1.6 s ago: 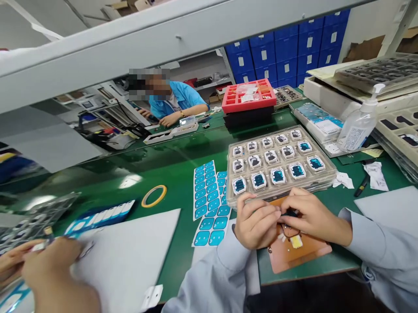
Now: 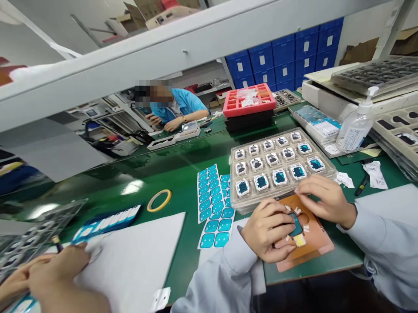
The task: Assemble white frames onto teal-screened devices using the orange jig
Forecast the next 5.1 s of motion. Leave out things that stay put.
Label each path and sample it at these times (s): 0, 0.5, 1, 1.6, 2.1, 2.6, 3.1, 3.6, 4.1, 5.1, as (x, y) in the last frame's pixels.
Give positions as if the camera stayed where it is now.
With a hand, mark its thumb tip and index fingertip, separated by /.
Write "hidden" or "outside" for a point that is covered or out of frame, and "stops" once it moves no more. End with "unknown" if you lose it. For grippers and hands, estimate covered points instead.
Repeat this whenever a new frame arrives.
teal-screened device: (295, 226) (294, 227) (291, 228) (290, 225) (291, 224) (291, 225) (289, 223) (290, 223) (291, 223) (291, 215)
white plastic frame: (288, 154) (288, 154) (286, 163) (298, 207) (298, 207) (296, 208) (283, 221) (285, 222) (287, 223) (288, 215)
left hand: (296, 248)/(298, 234) (296, 250)/(298, 235) (294, 246)/(297, 232) (293, 241)/(295, 229) (294, 241)/(295, 229) (294, 240)/(296, 231) (297, 238)/(284, 212) (301, 244)/(285, 212) (300, 238)/(286, 216) (293, 235)/(289, 213)
right hand: (301, 191)/(297, 197) (283, 168)/(280, 163) (287, 172)/(291, 172) (310, 212)/(305, 209) (312, 210)/(303, 204) (308, 217)/(300, 203) (302, 231)/(294, 220) (299, 233)/(296, 221) (299, 236)/(300, 225) (301, 206)/(293, 204)

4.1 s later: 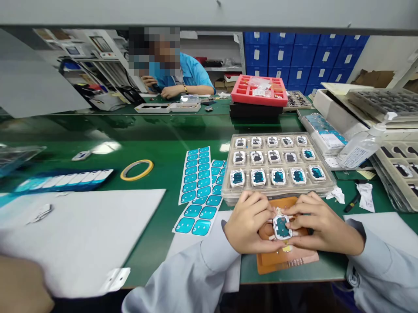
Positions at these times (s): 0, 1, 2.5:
teal-screened device: (282, 228) (288, 219) (289, 213)
white plastic frame: (282, 227) (288, 219) (289, 213)
left hand: (289, 245)/(279, 219) (286, 241)/(286, 217) (277, 222)/(283, 217)
right hand: (288, 242)/(291, 231) (301, 214)/(291, 209) (302, 217)/(295, 206)

